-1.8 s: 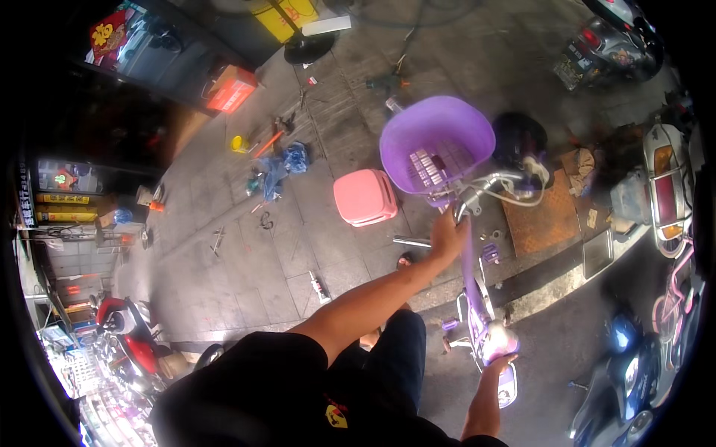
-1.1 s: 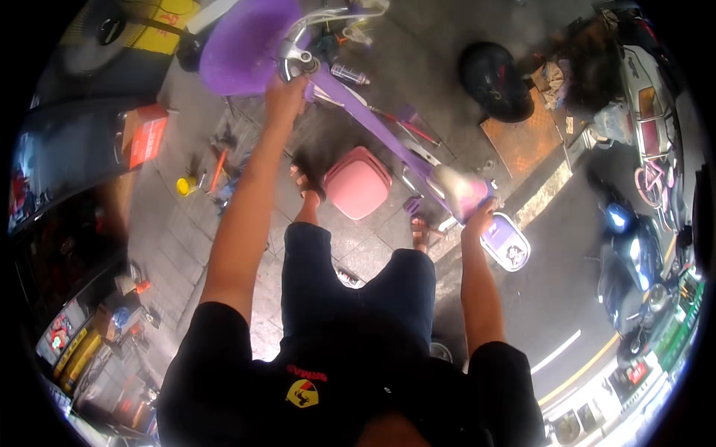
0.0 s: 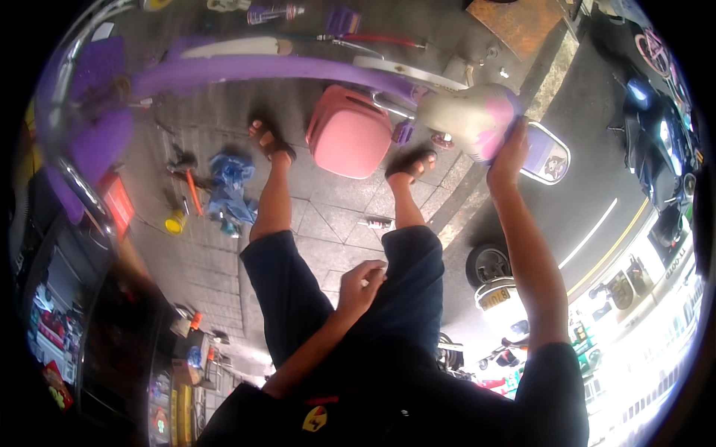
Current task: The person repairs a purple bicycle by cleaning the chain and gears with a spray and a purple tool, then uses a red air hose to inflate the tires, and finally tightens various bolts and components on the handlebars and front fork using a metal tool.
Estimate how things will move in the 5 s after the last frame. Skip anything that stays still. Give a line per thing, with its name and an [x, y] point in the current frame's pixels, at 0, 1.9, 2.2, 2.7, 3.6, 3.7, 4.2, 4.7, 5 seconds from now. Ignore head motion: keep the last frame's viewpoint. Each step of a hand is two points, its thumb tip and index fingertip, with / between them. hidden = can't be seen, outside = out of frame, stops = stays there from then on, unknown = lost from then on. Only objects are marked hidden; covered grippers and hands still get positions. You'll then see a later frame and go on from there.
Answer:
purple children's bicycle: [324, 73] [400, 89] stops
pink plastic stool: [349, 134] [354, 204] [355, 193] [362, 199] stops
red air hose: [378, 39] hidden hidden hidden [343, 74] [346, 102] [396, 152] [402, 155] [420, 184]
L-shaped metal wrench: hidden [399, 145] [402, 177] [397, 166] [392, 154] [393, 152] [396, 188] hidden hidden
left hand: [379, 268]/[380, 260] [340, 219]/[351, 196] [349, 181]/[355, 167] [290, 100]/[290, 85] [328, 73]/[332, 68] [316, 88]/[319, 84] [360, 128]/[363, 124] [387, 148]/[388, 140] [387, 152]/[388, 143]
right hand: [526, 119]/[509, 115] [384, 148]/[383, 144] [377, 156]/[376, 150] [367, 143]/[368, 140] [383, 152]/[384, 151] [383, 148]/[384, 147] [468, 146]/[466, 145] [506, 120]/[506, 114] [509, 117]/[507, 110]

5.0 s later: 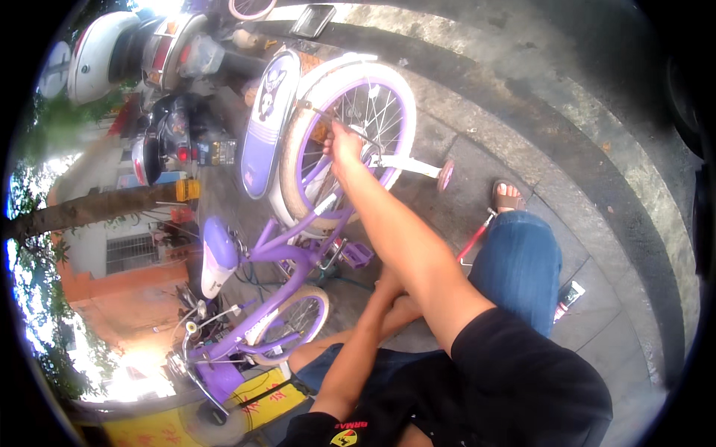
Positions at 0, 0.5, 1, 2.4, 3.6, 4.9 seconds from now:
purple children's bicycle: [296, 251] [296, 251] [292, 250] [293, 253] [293, 258] [291, 266]
red air hose: [474, 239] [449, 231] stops
left hand: [412, 266]/[410, 258] [241, 133]/[234, 127] [249, 136]/[242, 128] [250, 139]/[242, 131] [254, 137]/[246, 130] [251, 135]/[241, 127]
right hand: [335, 121]/[329, 126] [321, 113]/[316, 113] [324, 113]/[321, 107] [324, 113]/[319, 112] [333, 110]/[322, 108] [471, 262]/[484, 264]

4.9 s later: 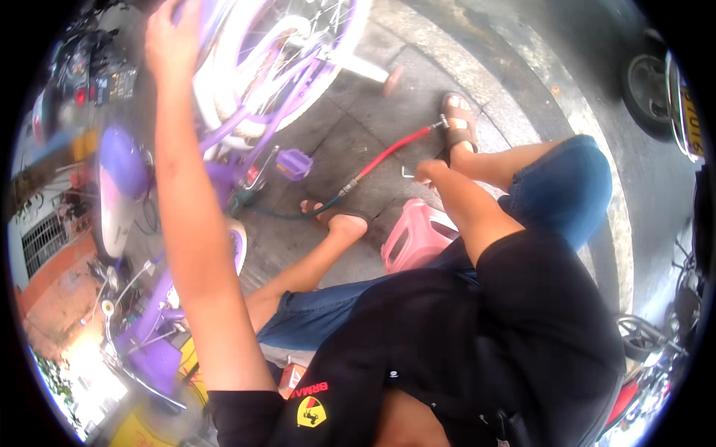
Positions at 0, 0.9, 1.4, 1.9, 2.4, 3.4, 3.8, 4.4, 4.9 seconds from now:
purple children's bicycle: [224, 173] [249, 152] [250, 155] [253, 131] [259, 135] [273, 120] [266, 131] [205, 140] [194, 143]
red air hose: [394, 148] [321, 108] [352, 202] [324, 82] [348, 68] [279, 71] [279, 61] [288, 81] [287, 75]
left hand: outside [250, 1]/outside [300, 18]/outside [288, 4]/outside [288, 15]/outside outside [292, 5]/outside [283, 7]/outside [278, 1]/outside
right hand: [413, 177]/[426, 180] [310, 24]/[305, 29] [323, 154]/[328, 166] outside outside outside [279, 12]/[268, 11] [281, 8]/[271, 7] [282, 2]/[272, 3]

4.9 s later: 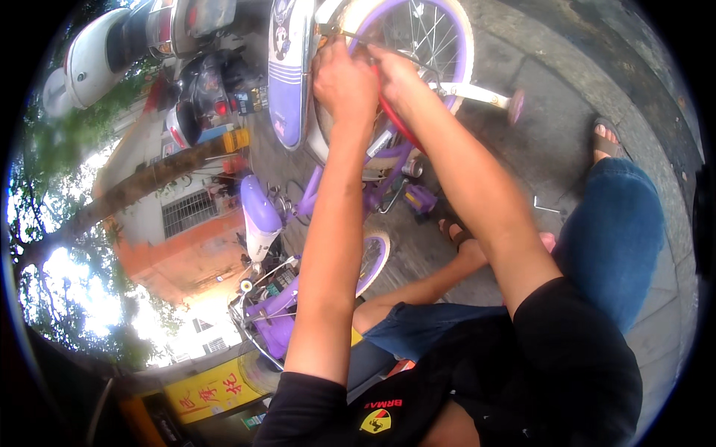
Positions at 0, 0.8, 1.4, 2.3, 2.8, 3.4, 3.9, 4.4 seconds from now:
purple children's bicycle: [313, 199] [364, 195] [369, 200] [374, 192] [385, 193] [368, 184] [364, 187] [363, 191]
red air hose: [396, 121] [392, 118] [389, 108] [393, 116] [396, 103] [398, 91] [395, 93] [393, 98]
left hand: [359, 56]/[341, 40] [360, 54]/[340, 34] [352, 54]/[337, 37] [356, 59]/[334, 39] [370, 104]/[365, 78] outside outside/[298, 2] outside/[289, 1]

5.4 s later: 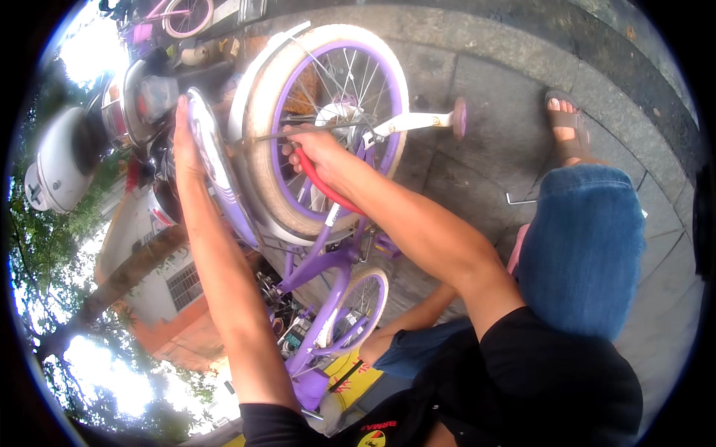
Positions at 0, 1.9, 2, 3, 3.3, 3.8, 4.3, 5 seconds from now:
purple children's bicycle: [322, 259] [320, 271] [317, 272] [300, 277] [306, 264] [308, 252] [314, 265] [312, 284]
red air hose: [317, 180] [505, 103] [505, 103] [505, 103] [505, 103] [505, 103] [507, 112] [385, 217]
left hand: [180, 98]/[199, 98] [209, 179]/[205, 169] [209, 177]/[205, 166] [209, 169]/[205, 160] [213, 178]/[210, 168] [208, 180]/[207, 167] [211, 171]/[207, 162] [211, 164]/[205, 156]
right hand: [287, 130]/[285, 134] [285, 127]/[283, 122] [284, 124]/[281, 122] [360, 32]/outside [350, 41]/[319, 32] [348, 37]/[323, 30] [500, 51]/[510, 43] [329, 136]/[319, 149]

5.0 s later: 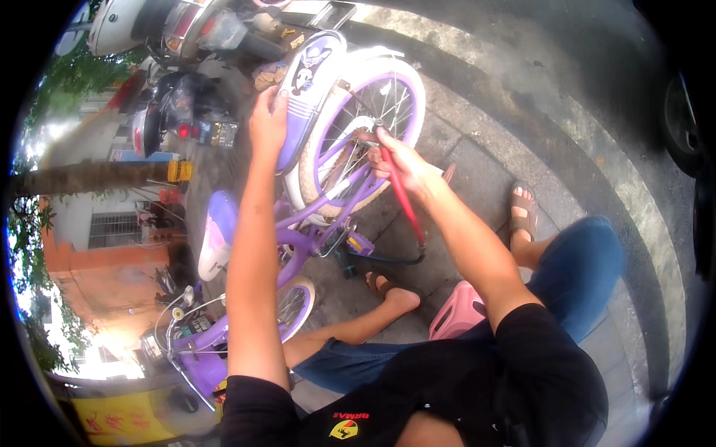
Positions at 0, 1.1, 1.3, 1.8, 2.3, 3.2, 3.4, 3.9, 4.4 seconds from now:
purple children's bicycle: [293, 238] [332, 223] [336, 225] [340, 217] [338, 216] [336, 221] [331, 215] [292, 235] [312, 214]
red air hose: [401, 192] [349, 183] [345, 182] [342, 191] [344, 189] [361, 190] [393, 205] [499, 228] [494, 199]
left hand: [283, 93]/[275, 89] [353, 129]/[331, 101] [352, 126]/[331, 104] [348, 127]/[330, 106] [347, 128]/[331, 108] [351, 135]/[335, 113] [345, 146]/[340, 124] [252, 137]/[251, 126] [311, 40]/[306, 49]
right hand: [379, 130]/[361, 138] [342, 115]/[336, 119] [340, 114]/[333, 113] [336, 118]/[329, 118] [337, 118]/[330, 117] [348, 123]/[341, 125] [369, 155]/[361, 160] [501, 158]/[504, 159] [336, 59]/[345, 65]

